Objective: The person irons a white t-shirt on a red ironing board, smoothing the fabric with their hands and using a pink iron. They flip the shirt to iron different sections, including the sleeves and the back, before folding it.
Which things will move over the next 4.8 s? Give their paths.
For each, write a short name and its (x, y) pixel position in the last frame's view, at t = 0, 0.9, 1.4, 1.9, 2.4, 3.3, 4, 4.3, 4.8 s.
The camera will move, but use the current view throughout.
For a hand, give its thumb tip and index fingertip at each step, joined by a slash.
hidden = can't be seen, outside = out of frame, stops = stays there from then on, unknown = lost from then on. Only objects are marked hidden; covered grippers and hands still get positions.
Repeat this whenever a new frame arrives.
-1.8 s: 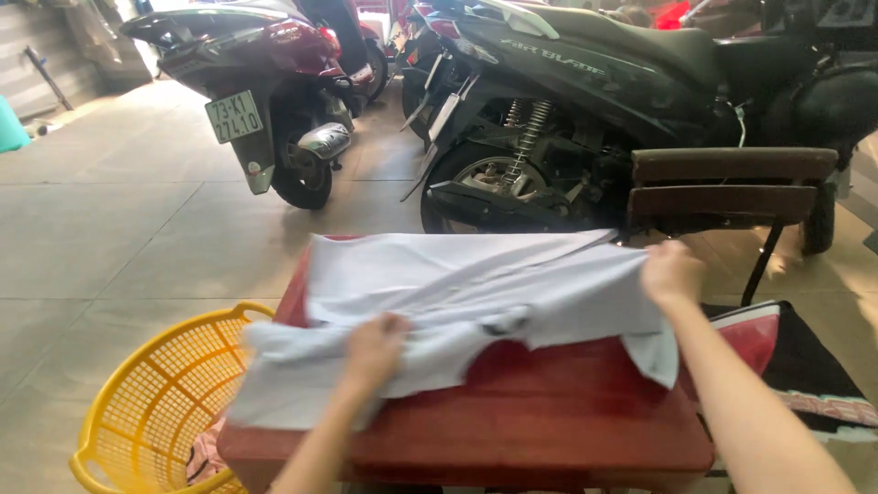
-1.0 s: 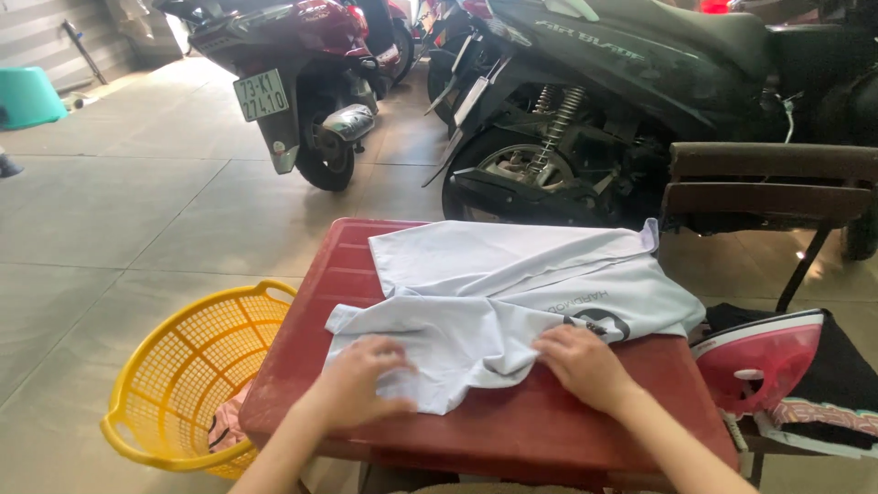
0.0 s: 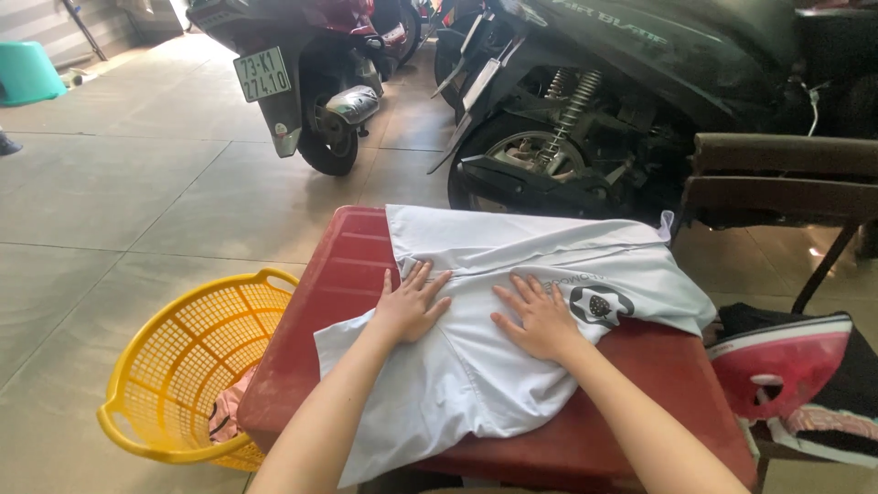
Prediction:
white t-shirt: (494, 309) (487, 318) (495, 317) (497, 314) (497, 312) (493, 312) (494, 317) (481, 335) (481, 335)
left hand: (450, 299)/(451, 275) (342, 305)/(324, 312) (381, 317)/(379, 285) (372, 325)/(355, 293) (395, 280)/(389, 285) (370, 276)/(385, 269) (417, 368)/(397, 328) (324, 375)/(287, 352) (299, 363)/(295, 348)
right hand: (494, 316)/(494, 291) (576, 372)/(575, 370) (557, 361)/(532, 339) (481, 371)/(456, 353) (425, 391)/(407, 364) (425, 392)/(407, 362) (419, 404)/(418, 361) (475, 364)/(471, 356) (771, 366)/(833, 394)

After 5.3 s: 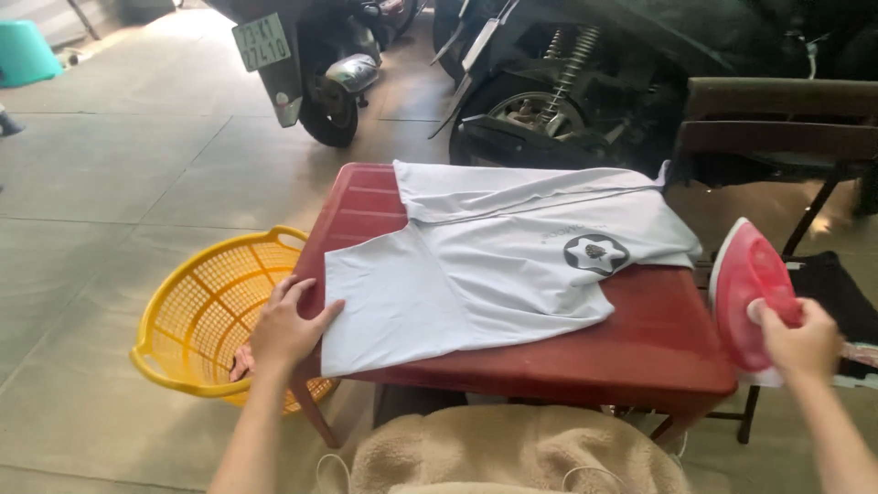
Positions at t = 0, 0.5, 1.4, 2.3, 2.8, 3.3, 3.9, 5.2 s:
white t-shirt: (501, 258) (501, 258) (501, 258) (501, 258) (488, 251) (483, 248) (489, 249) (502, 240)
pink iron: (752, 295) (547, 269) (406, 328) (385, 335) (382, 335) (379, 350) (369, 292) (425, 288)
left hand: (341, 302)/(315, 282) (321, 295)/(312, 282) (328, 298)/(291, 273) (268, 324)/(270, 328) (324, 379)/(329, 387) (314, 379)/(317, 390) (311, 380)/(322, 380) (337, 276)/(338, 261)
right hand: (758, 305)/(775, 311) (565, 231)/(564, 229) (396, 308)/(401, 294) (380, 314)/(388, 299) (373, 312)/(387, 290) (374, 333)/(387, 311) (355, 261)/(381, 255) (412, 261)/(414, 234)

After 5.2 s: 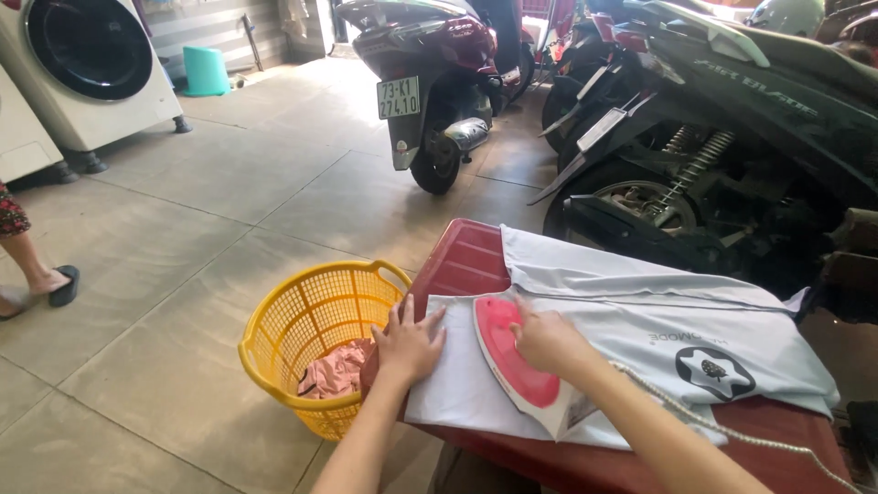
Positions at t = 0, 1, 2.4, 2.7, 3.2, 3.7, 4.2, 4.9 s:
white t-shirt: (624, 329) (624, 329) (624, 329) (614, 350) (597, 320) (569, 321) (564, 319) (625, 185)
pink iron: (528, 364) (602, 447) outside outside outside stops
left hand: (445, 329)/(446, 313) (439, 326)/(444, 306) (451, 320)/(449, 310) (516, 291)/(500, 281) (464, 283)/(459, 282) (391, 304)/(388, 302) (394, 300)/(393, 307) (372, 91)/(367, 101)
right hand: (514, 330)/(519, 303) (591, 428)/(583, 423) outside outside outside (739, 290)/(714, 288) (688, 293)/(692, 302) outside

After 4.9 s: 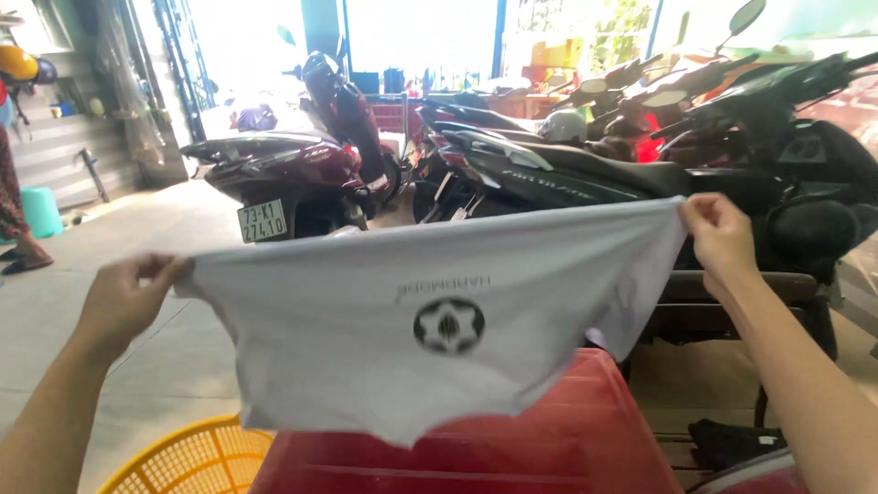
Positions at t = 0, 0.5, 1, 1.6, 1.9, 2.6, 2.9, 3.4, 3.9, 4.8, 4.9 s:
white t-shirt: (432, 316) (469, 294) (494, 349) (483, 468) (470, 484) (467, 411) (460, 417) (457, 412) (463, 419) (455, 439) (454, 440)
left hand: (187, 261)/(186, 268) (176, 167)/(178, 181) (85, 155)/(79, 153) outside (171, 324)/(173, 321) (317, 330)/(312, 334) (345, 346)/(343, 338) (340, 356)/(337, 344) (417, 460)/(425, 423) (315, 489)/(312, 488) (304, 490)/(308, 486)
right hand: (683, 204)/(684, 207) (790, 149)/(795, 155) outside outside (752, 286)/(750, 290) (607, 315)/(609, 319) (574, 347)/(574, 332) (557, 372)/(567, 355) (518, 464)/(508, 426) (413, 492)/outside (413, 492)/outside

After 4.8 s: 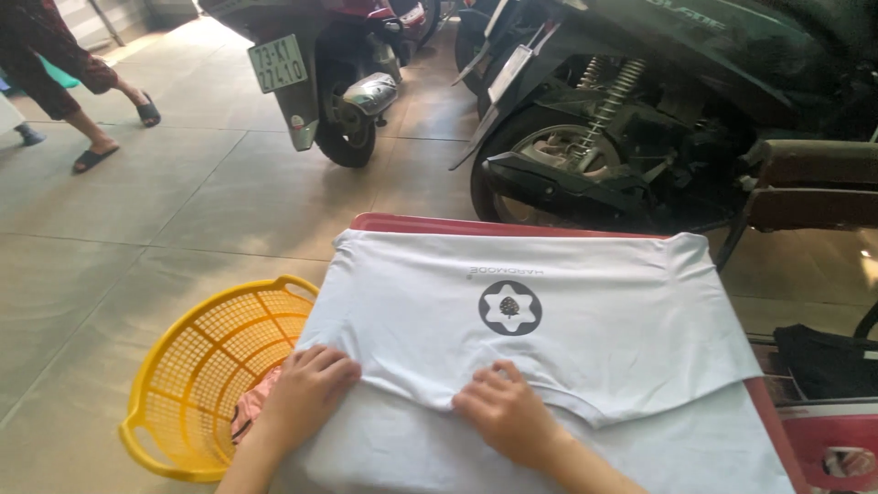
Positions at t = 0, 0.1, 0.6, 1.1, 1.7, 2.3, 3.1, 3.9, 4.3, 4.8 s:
white t-shirt: (521, 357) (523, 358) (522, 360) (516, 347) (521, 329) (514, 325) (508, 329) (515, 352) stops
pink iron: (830, 446) (830, 446) (830, 446) (830, 446) (830, 446) (830, 446) (830, 446) (830, 446) (830, 446) (861, 436)
left hand: (356, 380)/(353, 378) (344, 381)/(348, 379) (396, 367)/(398, 328) (372, 353)/(348, 297) (476, 278)/(481, 256) (500, 282)/(498, 252) (449, 262)/(441, 232) (517, 407)/(537, 373) (576, 467)/(595, 426) (649, 427)/(607, 342)
right hand: (465, 401)/(459, 407) (464, 401)/(469, 406) (417, 427)/(405, 387) (435, 444)/(417, 419) (576, 275)/(594, 250) (530, 280)/(530, 251) (628, 249)/(651, 233) (610, 425)/(591, 377) (749, 484)/(749, 453) (837, 471)/(853, 476)

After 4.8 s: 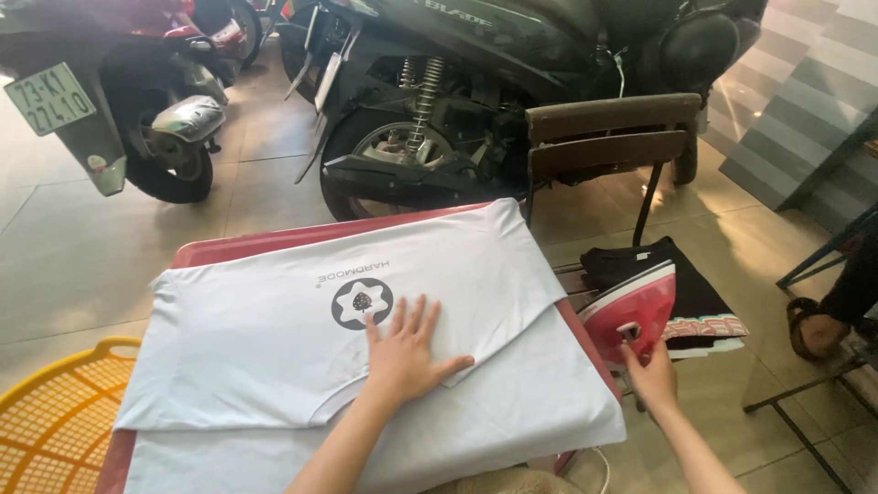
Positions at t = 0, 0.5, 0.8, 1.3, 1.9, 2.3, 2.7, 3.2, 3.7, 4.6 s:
pink iron: (631, 316) (569, 280) (462, 316) (462, 322) (504, 294) (525, 283) (474, 275) (475, 290) (502, 247) (621, 272)
left hand: (472, 359)/(436, 302) (462, 376)/(403, 296) (460, 376)/(396, 298) (451, 376)/(391, 300) (447, 381)/(386, 299) (327, 317)/(305, 279) (270, 340)/(247, 309) (270, 340)/(248, 308) (269, 339)/(246, 309) (468, 250)/(465, 230)
right hand: (624, 346)/(635, 346) (561, 266)/(570, 267) (454, 290)/(472, 290) (461, 302)/(470, 298) (492, 268)/(513, 264) (513, 248)/(527, 261) (461, 238)/(480, 245) (462, 266)/(480, 251) (496, 224)/(504, 223) (618, 279)/(619, 278)

